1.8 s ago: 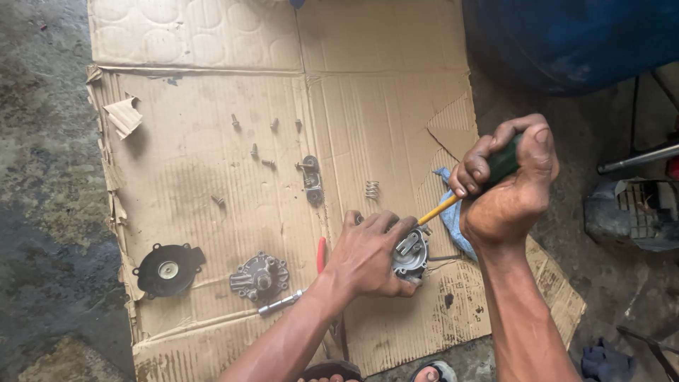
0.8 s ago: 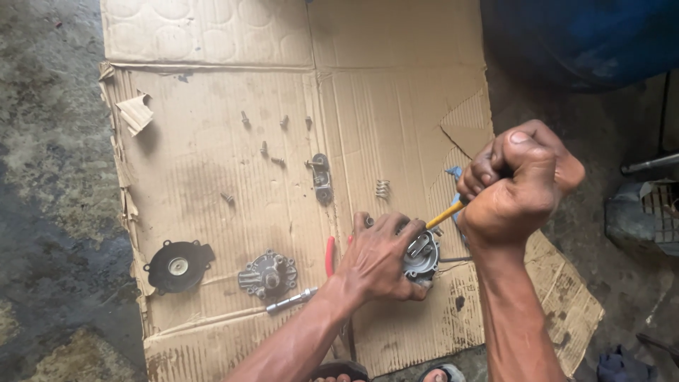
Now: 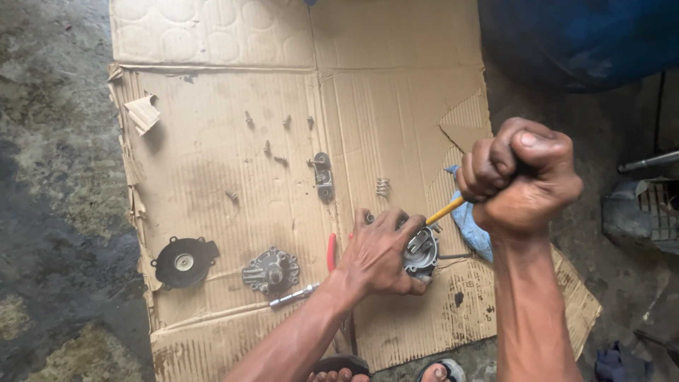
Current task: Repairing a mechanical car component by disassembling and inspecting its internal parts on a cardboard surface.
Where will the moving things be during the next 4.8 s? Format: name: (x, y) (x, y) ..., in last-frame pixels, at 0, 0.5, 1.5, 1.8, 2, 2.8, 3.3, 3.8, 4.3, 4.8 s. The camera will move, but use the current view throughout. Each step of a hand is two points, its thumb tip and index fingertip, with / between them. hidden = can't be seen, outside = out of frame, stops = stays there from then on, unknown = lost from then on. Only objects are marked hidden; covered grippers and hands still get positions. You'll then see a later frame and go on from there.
screwdriver with green handle and yellow shaft: (469, 195) (485, 199) (463, 190) (468, 191) (465, 190) (478, 188) (478, 184) (485, 177) (481, 181) (490, 177)
metal regulator housing: (416, 255) (416, 253) (416, 252) (417, 251) (416, 250) (415, 251) (415, 248) (414, 245) (416, 245) (413, 237)
left hand: (420, 289)/(421, 219) (419, 289)/(419, 220) (419, 287)/(415, 223) (421, 286)/(418, 219) (423, 284)/(414, 221) (421, 284)/(417, 220) (421, 283)/(414, 215) (422, 279)/(416, 212) (424, 278)/(415, 211) (417, 268)/(412, 207)
right hand: (536, 133)/(514, 177) (541, 134)/(513, 163) (509, 121)/(502, 163) (529, 128)/(508, 150) (511, 130)/(496, 168) (530, 131)/(513, 162) (520, 126)/(504, 160) (529, 116)/(516, 151) (511, 117)/(506, 155) (519, 112)/(495, 131)

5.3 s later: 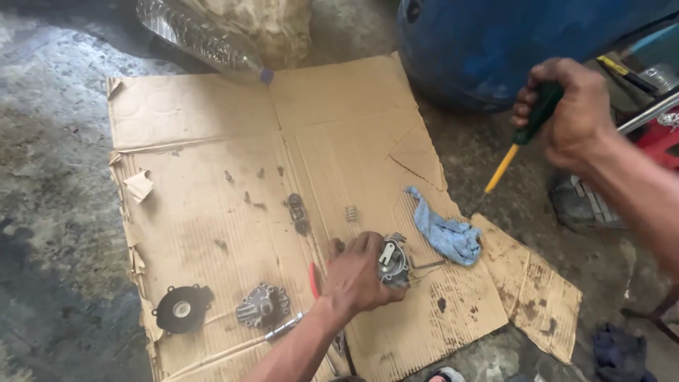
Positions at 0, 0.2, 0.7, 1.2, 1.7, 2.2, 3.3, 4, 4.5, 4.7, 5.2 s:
screwdriver with green handle and yellow shaft: (515, 149) (509, 180) (453, 248) (424, 270) stops
metal regulator housing: (388, 263) (381, 265) (416, 272) (384, 281) (380, 239) (380, 249) (378, 269) stops
ribbed metal cover: (262, 307) (262, 307) (262, 307) (262, 307) (262, 307) (262, 307) hidden (280, 279) (330, 231) (260, 274) (269, 284)
left hand: (401, 293)/(378, 249) (394, 289)/(366, 245) (324, 268)/(322, 231) (400, 315)/(351, 256) (395, 270)/(348, 222) (403, 274)/(355, 237) (297, 242)/(270, 237) (263, 272)/(275, 269) (316, 213)/(335, 215) (246, 243)/(261, 248) (280, 265)/(253, 269)
right hand: (551, 64)/(546, 79) (513, 120)/(513, 101) (430, 215)/(426, 195) (415, 261)/(413, 246) (400, 231)/(395, 219) (396, 203)/(390, 197) (391, 200)/(379, 207) (367, 243)/(369, 233) (378, 224)/(371, 220) (391, 221)/(387, 222) (382, 268)/(383, 231)

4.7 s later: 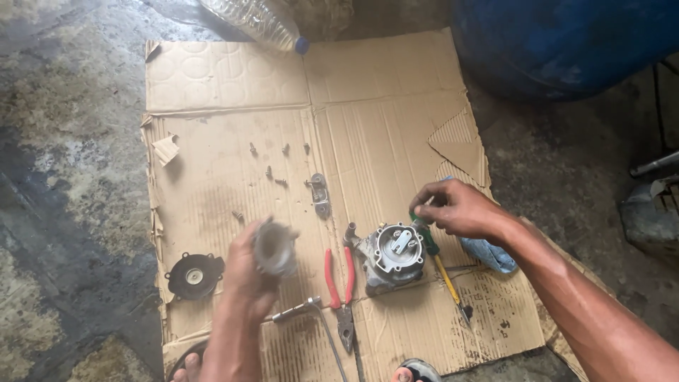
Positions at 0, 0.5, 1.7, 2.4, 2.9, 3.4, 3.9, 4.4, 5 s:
black rubber diaphragm: (194, 276) (194, 276) (449, 215) (432, 243) (403, 250) (406, 246) (407, 250) (411, 257) (410, 248)
ribbed metal cover: (274, 248) (280, 260) (293, 266) stops
left hand: (264, 217)/(278, 223) (297, 243)/(270, 244) (412, 178)/(389, 174) (409, 226)/(413, 221) (410, 227)/(407, 223) (414, 227)/(407, 225) (396, 253)/(404, 232) (398, 281)/(392, 229) (393, 270)/(396, 234)
right hand: (417, 211)/(413, 212) (401, 259)/(407, 221) (433, 221)/(423, 194) (431, 242)/(426, 241) (405, 251)/(421, 244) (409, 245)/(421, 239) (419, 230)/(422, 229) (423, 242)/(427, 239) (422, 235)/(424, 230)

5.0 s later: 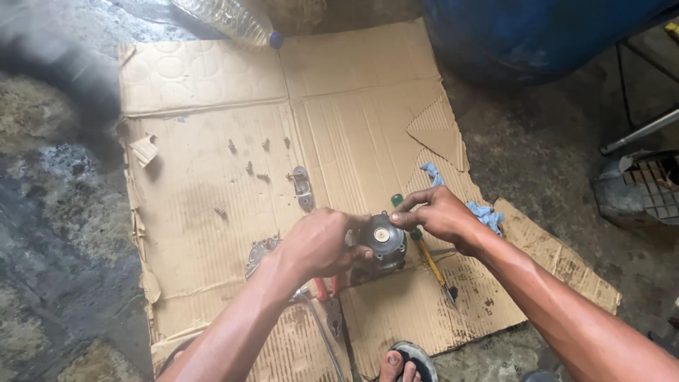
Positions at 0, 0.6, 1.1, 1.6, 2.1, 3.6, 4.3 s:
small coil spring: hidden hidden hidden hidden (436, 236) (379, 234) (387, 228)
left hand: (367, 257)/(368, 222) (368, 262)/(366, 219) (367, 264)/(366, 221) (363, 267)/(367, 219) (363, 265)/(366, 218) (337, 222)/(329, 190) (276, 259)/(263, 263)
right hand: (395, 223)/(397, 219) (392, 223)/(394, 216) (407, 260)/(392, 232) (406, 260)/(395, 217) (406, 257)/(397, 216) (384, 251)/(362, 227) (496, 182)/(496, 160)

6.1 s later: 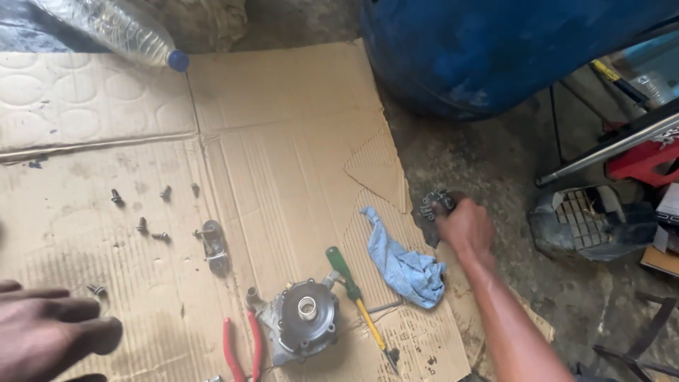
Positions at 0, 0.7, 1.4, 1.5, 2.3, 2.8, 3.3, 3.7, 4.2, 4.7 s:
ribbed metal cover: (437, 206) (447, 214) (524, 186) (451, 212) (541, 210) (465, 295) (508, 363) outside (480, 370) (496, 332)
left hand: (82, 375)/(71, 342) (151, 367)/(158, 332) (179, 341)/(179, 318) (179, 336)/(177, 316) (207, 337)/(212, 305) outside/(521, 309) outside outside unknown
right hand: (438, 207)/(452, 192) (475, 215)/(471, 199) (486, 211)/(482, 194) (485, 221)/(484, 200) (532, 221)/(535, 205) (495, 334)/(477, 326) (494, 350)/(491, 341) (473, 368)/(468, 320) (483, 362)/(479, 320) (508, 298)/(495, 272)

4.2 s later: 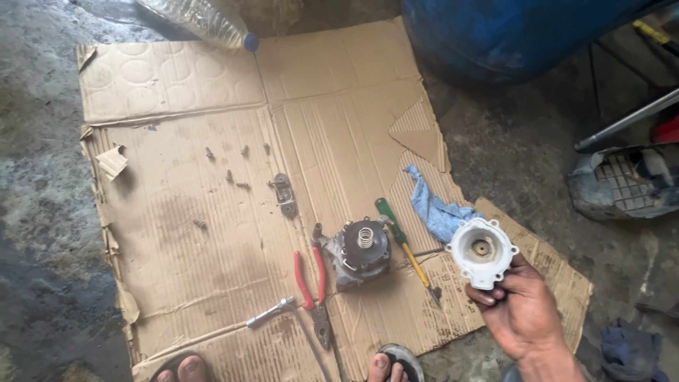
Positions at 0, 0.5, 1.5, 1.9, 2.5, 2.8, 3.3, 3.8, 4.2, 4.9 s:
metal regulator housing: (360, 254) (360, 254) (371, 263) (371, 265) (364, 264) (362, 268) (363, 269) (361, 267) (363, 273) (355, 266)
ribbed metal cover: (482, 250) (495, 223) (449, 214) (374, 251) (364, 252) (363, 258) (363, 260) (365, 254) (369, 260) (355, 259)
right hand: (495, 282)/(492, 247) (516, 226)/(506, 209) (448, 209)/(454, 206) (370, 248)/(392, 230) (365, 246)/(384, 229) (365, 247)/(382, 234) (361, 251)/(380, 237) (362, 257)/(381, 238) (365, 258)/(389, 249) (239, 191)/(230, 185)

